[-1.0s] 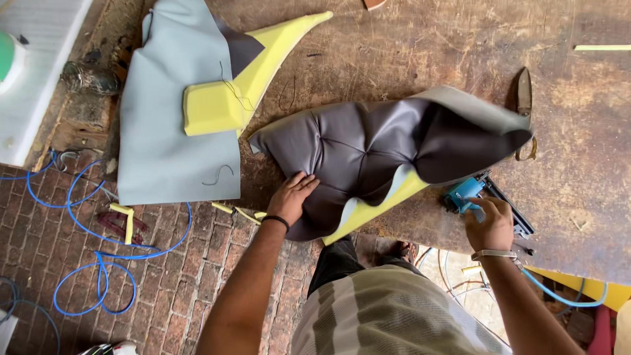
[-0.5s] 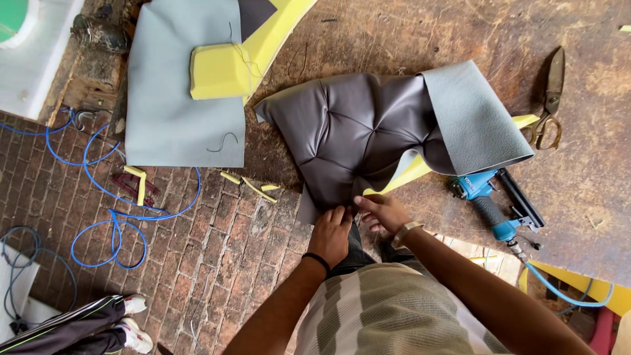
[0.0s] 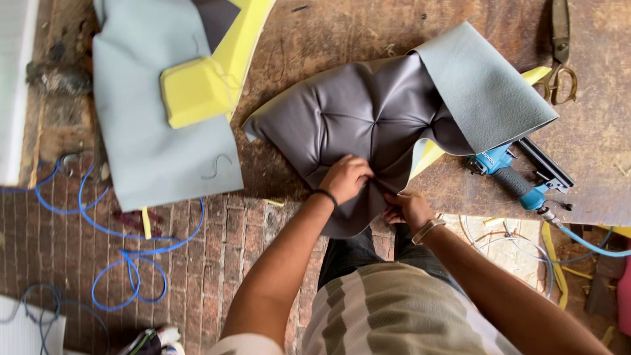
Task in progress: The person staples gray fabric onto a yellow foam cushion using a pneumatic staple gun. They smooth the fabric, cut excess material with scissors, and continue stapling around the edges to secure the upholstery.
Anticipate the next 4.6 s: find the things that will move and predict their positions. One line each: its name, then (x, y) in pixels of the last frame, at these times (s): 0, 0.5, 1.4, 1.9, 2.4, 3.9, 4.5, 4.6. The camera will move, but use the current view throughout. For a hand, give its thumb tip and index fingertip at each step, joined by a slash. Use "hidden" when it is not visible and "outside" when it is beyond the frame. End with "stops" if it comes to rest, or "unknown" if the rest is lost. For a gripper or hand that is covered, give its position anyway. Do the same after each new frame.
gray tufted cushion on wooden backing: (380, 128) (379, 128) (370, 129) (372, 132) (378, 136) (323, 76) (331, 68) (335, 74)
left hand: (363, 177)/(370, 176) (369, 184)/(371, 182) (363, 188)/(370, 183) (364, 192)/(369, 190) (366, 188)/(377, 172) (261, 104)/(303, 129) (289, 96)/(307, 119) (296, 96)/(309, 116)
right hand: (388, 196)/(386, 204) (389, 201)/(387, 213) (382, 193)/(379, 201) (384, 196)/(380, 216) (382, 211)/(382, 226) (284, 97)/(297, 131) (297, 102)/(301, 127) (308, 107)/(310, 129)

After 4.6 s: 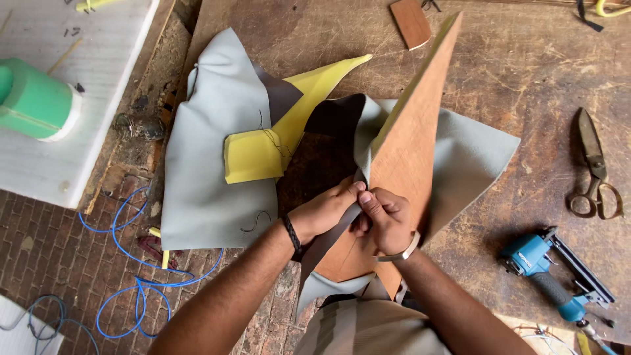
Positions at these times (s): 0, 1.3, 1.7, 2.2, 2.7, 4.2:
gray tufted cushion on wooden backing: (394, 173) (405, 165) (412, 181) (406, 184) (409, 178) (397, 182)
blue pneumatic staple gun: (550, 276) (461, 201) (450, 253) (431, 255) (462, 225) (491, 232)
left hand: (357, 185)/(364, 202) (389, 205)/(374, 185) (375, 204)/(383, 197) (371, 227)/(366, 191) (375, 241)/(377, 188) (355, 233)/(350, 176)
right hand: (366, 197)/(364, 215) (461, 229)/(451, 217) (455, 278)/(441, 245) (441, 282)/(435, 259) (462, 254)/(466, 229) (468, 256)/(477, 247)

